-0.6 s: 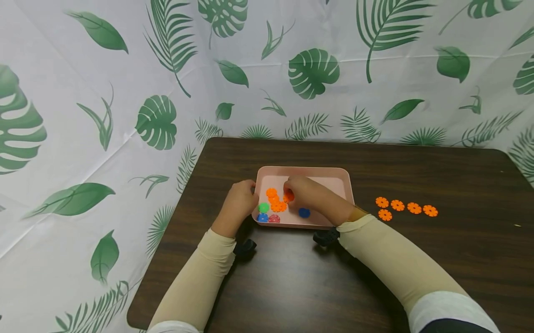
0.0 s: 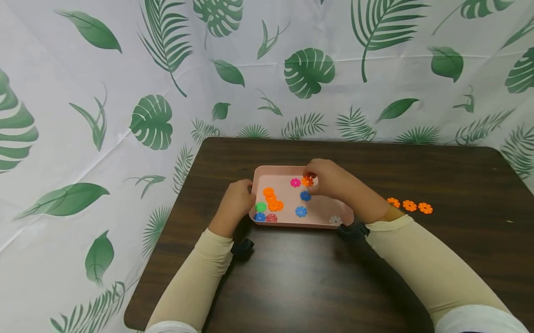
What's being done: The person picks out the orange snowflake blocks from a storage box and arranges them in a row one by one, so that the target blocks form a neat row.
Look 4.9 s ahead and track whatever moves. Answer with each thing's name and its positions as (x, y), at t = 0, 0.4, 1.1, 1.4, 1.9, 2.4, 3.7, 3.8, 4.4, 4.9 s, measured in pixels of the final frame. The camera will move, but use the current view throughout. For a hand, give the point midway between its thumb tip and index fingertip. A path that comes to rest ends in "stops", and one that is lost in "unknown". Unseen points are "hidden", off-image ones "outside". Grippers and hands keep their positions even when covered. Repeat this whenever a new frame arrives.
orange snowflake block: (307, 181) (352, 182) (397, 214) stops
right hand: (308, 185) (353, 184) (399, 215) (398, 217) (399, 217) (394, 211) (306, 179) (297, 181) (274, 193) (271, 195)

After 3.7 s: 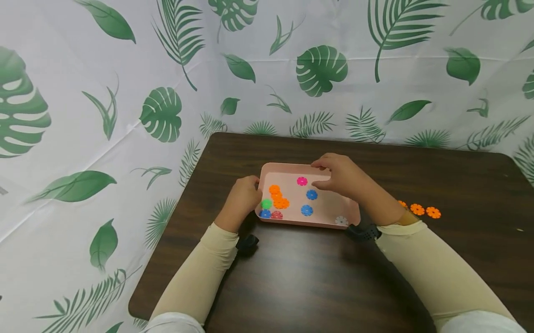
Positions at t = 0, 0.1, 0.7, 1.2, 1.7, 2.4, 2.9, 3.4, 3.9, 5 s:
orange snowflake block: (275, 190) (275, 190) (275, 190) (275, 190) (274, 190) (283, 182) (331, 166) (408, 189) (424, 218) (422, 221)
right hand: (314, 177) (305, 178) (280, 190) (278, 192) (276, 192) (285, 184) (334, 169) (406, 193) (425, 220) (423, 218)

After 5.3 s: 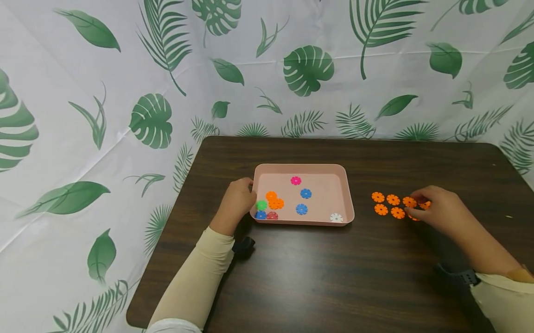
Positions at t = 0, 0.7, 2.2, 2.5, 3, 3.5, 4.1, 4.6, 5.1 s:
orange snowflake block: (274, 203) (274, 203) (274, 203) (274, 203) (274, 202) (274, 201) (281, 194) (295, 182) (324, 176)
right hand: (411, 205) (372, 184) (276, 207) (276, 207) (276, 207) (277, 205) (283, 197) (296, 185) (325, 180)

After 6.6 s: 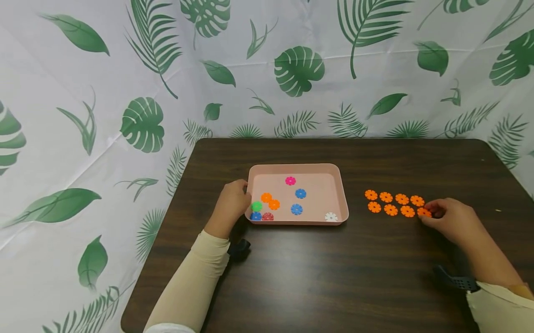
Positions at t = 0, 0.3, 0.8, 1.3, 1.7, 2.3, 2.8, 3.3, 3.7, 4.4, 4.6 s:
right hand: (427, 214) (427, 215) (424, 204) (400, 185) (371, 173) (320, 172) (288, 186) (278, 205) stops

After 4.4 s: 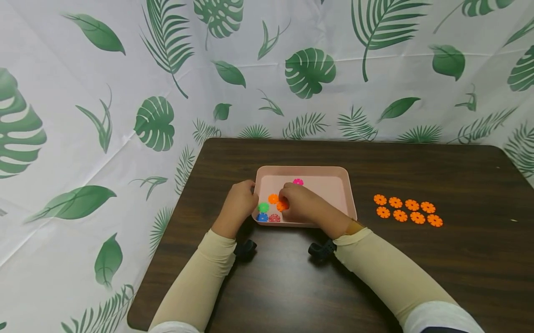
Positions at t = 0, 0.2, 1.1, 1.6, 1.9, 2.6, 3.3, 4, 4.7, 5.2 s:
orange snowflake block: (282, 205) (282, 204) (304, 184) (342, 181) (370, 197) (386, 222) stops
right hand: (285, 208) (285, 206) (306, 188) (345, 184) (372, 199) (387, 225) (387, 225) (385, 206) (347, 187) (321, 184)

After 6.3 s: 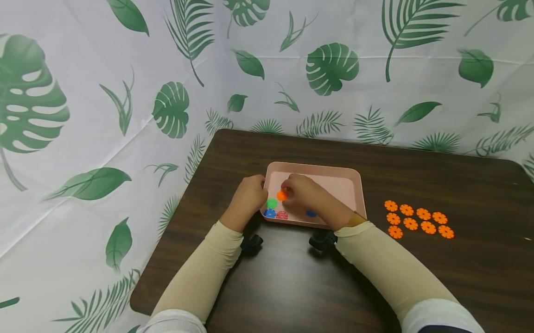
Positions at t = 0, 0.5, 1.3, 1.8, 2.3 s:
orange snowflake block: (281, 196) (283, 196) (286, 195) (311, 176) (367, 179)
right hand: (286, 198) (285, 198) (289, 196) (315, 180) (369, 184)

